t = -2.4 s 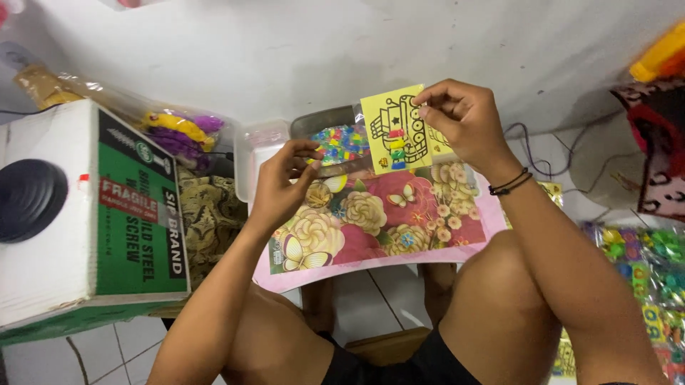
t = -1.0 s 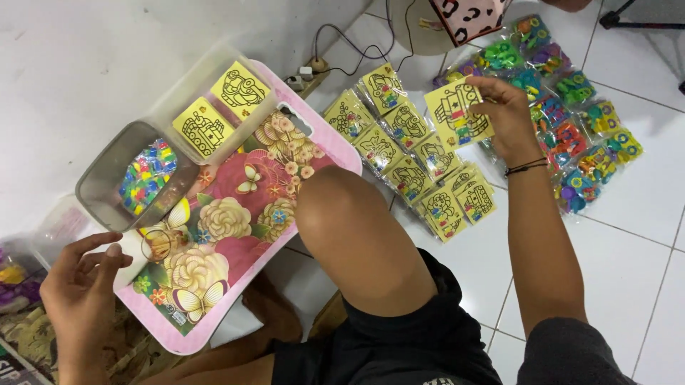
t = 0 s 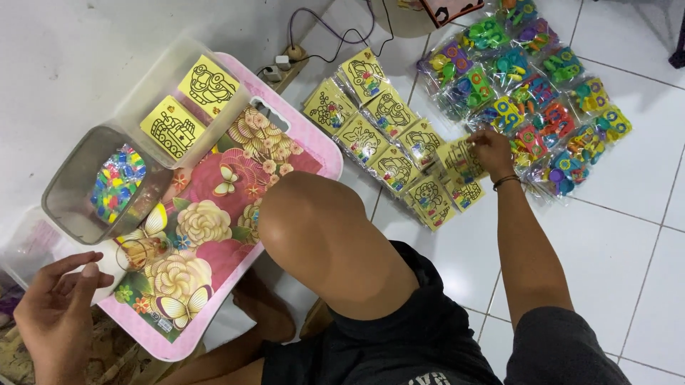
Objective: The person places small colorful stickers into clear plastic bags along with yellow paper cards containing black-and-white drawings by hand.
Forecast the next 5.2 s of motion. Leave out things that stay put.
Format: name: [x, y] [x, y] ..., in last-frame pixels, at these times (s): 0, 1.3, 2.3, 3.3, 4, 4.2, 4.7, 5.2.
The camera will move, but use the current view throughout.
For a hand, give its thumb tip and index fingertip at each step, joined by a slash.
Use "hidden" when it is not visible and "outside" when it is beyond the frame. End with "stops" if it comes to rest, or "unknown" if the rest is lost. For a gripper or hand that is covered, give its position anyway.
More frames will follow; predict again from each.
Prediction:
bagged yellow tank card with stickers: [461, 159] [403, 164] [377, 154] hidden hidden hidden hidden hidden
clear plastic bag: hidden hidden hidden hidden [96, 245] [73, 231] [32, 232] [43, 233]
left hand: [92, 274]/[85, 267] [100, 278]/[98, 266] [122, 284]/[126, 269] [141, 298]/[137, 287] [112, 302]/[119, 286] [81, 303]/[94, 276] [4, 271]/[52, 243] [52, 248]/[61, 245]
right hand: [475, 150]/[468, 140] [405, 165]/[406, 157] [321, 68]/[309, 62] [123, 229]/[118, 230] [73, 234]/[78, 239] [16, 245]/[25, 246] [96, 246]/[96, 248] [67, 275]/[62, 255]

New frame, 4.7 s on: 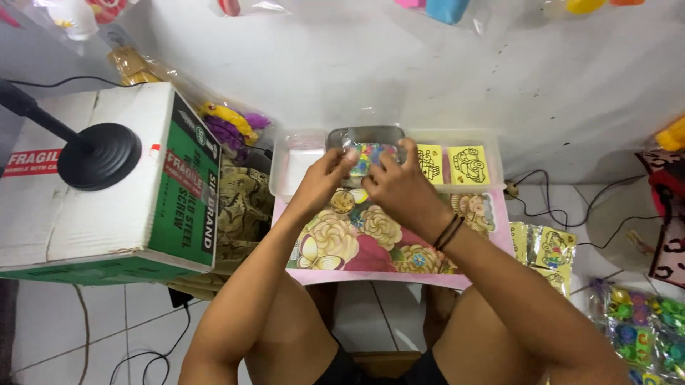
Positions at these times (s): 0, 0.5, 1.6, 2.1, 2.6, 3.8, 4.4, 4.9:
clear plastic bag: [367, 148] [386, 156] [385, 191] [407, 182] [408, 190] [401, 186] [389, 185] [390, 189]
left hand: [355, 154]/[350, 156] [374, 164]/[371, 165] [374, 159]/[385, 166] [388, 181]/[397, 159] [387, 209]/[385, 211] [395, 198]/[394, 188] [385, 190]/[394, 186] [393, 203]/[400, 180]
right hand: [376, 180]/[374, 180] [376, 183]/[383, 173] [408, 175]/[409, 174] [421, 180]/[428, 188] [423, 179]/[424, 191] [416, 178]/[416, 173] [409, 193]/[401, 188] [405, 202]/[395, 194]

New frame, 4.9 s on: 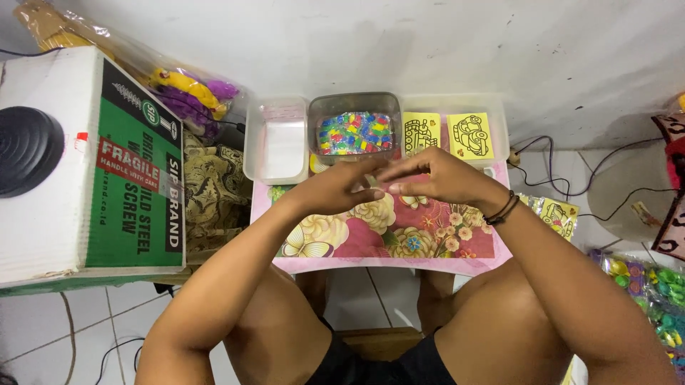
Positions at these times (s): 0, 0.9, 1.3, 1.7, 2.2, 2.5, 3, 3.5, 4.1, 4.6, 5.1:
clear plastic bag: [375, 176] [376, 176] [381, 166] [381, 161] [382, 163] [381, 163] [375, 157] [367, 158] [365, 168] [366, 174] [367, 184]
yellow card with tank drawing: [422, 134] [422, 134] [422, 134] [422, 134] [422, 134] [427, 133] [440, 116] [459, 79] [419, 127] [415, 136] [385, 170]
left hand: [378, 193]/[386, 164] [383, 212]/[396, 157] [371, 199]/[380, 149] [375, 195]/[378, 143] [371, 193]/[377, 142] [371, 192]/[377, 142] [369, 192]/[372, 139] [369, 191]/[376, 136] [368, 198]/[383, 154] [370, 199]/[381, 172] [365, 188]/[377, 181]
right hand: [393, 192]/[381, 181] [385, 204]/[369, 188] [425, 143]/[413, 142] [441, 144]/[437, 139] [425, 163]/[426, 156] [433, 156]/[433, 147] [467, 131]/[448, 115] [482, 97]/[496, 103] [457, 124]/[467, 106] [457, 124]/[461, 105] [424, 157]/[415, 136]

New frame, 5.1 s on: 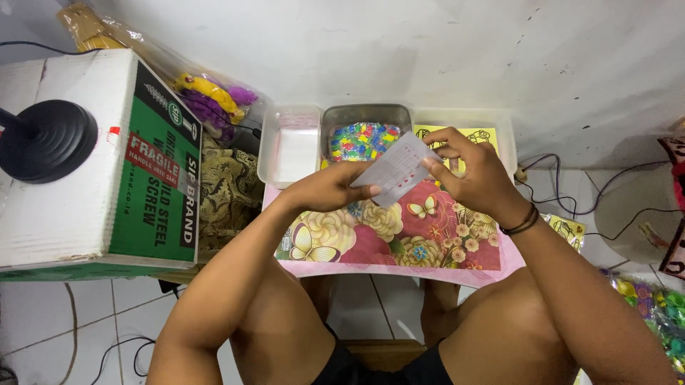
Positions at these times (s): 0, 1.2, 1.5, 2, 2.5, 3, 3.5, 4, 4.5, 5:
clear plastic bag: [375, 188] [397, 201] [389, 168] [387, 168] [385, 174] [386, 179] [381, 180] [381, 181] [400, 164] [403, 169]
yellow card with tank drawing: [397, 169] [397, 200] [391, 174] [388, 174] [384, 182] [386, 185] [377, 193] [377, 194] [393, 167] [393, 176]
left hand: [372, 191]/[384, 186] [380, 196]/[387, 186] [377, 173]/[370, 171] [377, 172]/[372, 168] [379, 175]/[372, 169] [382, 182]/[371, 171] [383, 177]/[371, 169] [384, 178]/[375, 167] [372, 163]/[372, 158] [372, 168]/[374, 164]
right hand: [431, 164]/[423, 144] [421, 182]/[427, 183] [427, 155]/[430, 131] [447, 143]/[418, 143] [426, 160]/[411, 159] [421, 169]/[405, 151] [414, 186]/[398, 160] [409, 190]/[398, 161] [425, 166]/[419, 137] [430, 162]/[420, 144]

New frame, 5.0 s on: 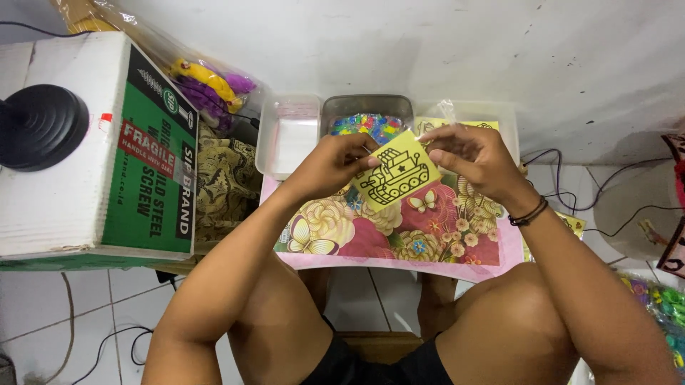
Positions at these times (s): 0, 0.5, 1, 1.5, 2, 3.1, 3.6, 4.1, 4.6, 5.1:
clear plastic bag: [407, 163] [406, 166] [417, 142] [397, 144] [368, 148] [272, 138] [279, 140] [291, 144] [311, 147] [344, 146]
yellow card with tank drawing: [396, 169] [395, 173] [406, 144] [384, 148] [353, 151] [257, 143] [264, 145] [278, 148] [295, 151] [326, 151]
strip of colorful stickers: hidden hidden hidden hidden hidden hidden hidden hidden [359, 117] [415, 127]
left hand: [375, 161]/[377, 157] [379, 164]/[380, 159] [365, 137]/[373, 131] [359, 148]/[369, 131] [330, 148]/[340, 129] [233, 140]/[244, 116] [241, 140]/[252, 117] [257, 142]/[268, 120] [273, 144]/[284, 127] [299, 146]/[309, 128]
right hand: [435, 155]/[425, 136] [430, 172]/[420, 135] [443, 148]/[440, 110] [426, 151]/[426, 115] [422, 136]/[420, 146] [357, 138]/[362, 134] [336, 137]/[332, 126] [332, 130]/[338, 136] [355, 135]/[370, 128] [417, 138]/[419, 144]

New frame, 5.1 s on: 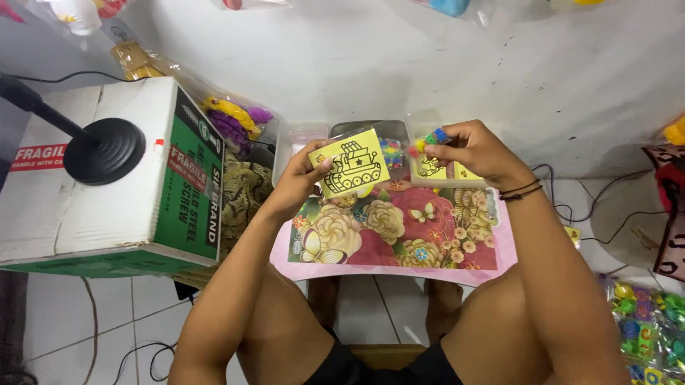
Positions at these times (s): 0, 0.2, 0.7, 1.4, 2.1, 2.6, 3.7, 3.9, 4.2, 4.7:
clear plastic bag: [366, 159] [386, 167] [412, 166] [395, 171] [400, 183] [403, 183] stops
yellow card with tank drawing: [350, 164] [370, 171] [395, 169] [382, 175] [386, 184] [390, 185] stops
strip of colorful stickers: [428, 141] [434, 145] [446, 157] [394, 168] [389, 176] [387, 174] [384, 169] stops
left hand: [327, 159]/[335, 145] [350, 166]/[357, 151] [370, 160]/[379, 148] [360, 167]/[369, 155] [374, 178]/[377, 159] [375, 179]/[378, 160] [372, 180]/[378, 180] stops
right hand: [430, 150]/[431, 156] [438, 140]/[436, 157] [454, 156]/[453, 148] [404, 163]/[423, 149] [405, 177]/[405, 177] [407, 175]/[407, 172] [403, 174]/[401, 168] [402, 171]/[403, 167] [403, 167]/[404, 165] [403, 175]/[400, 169]

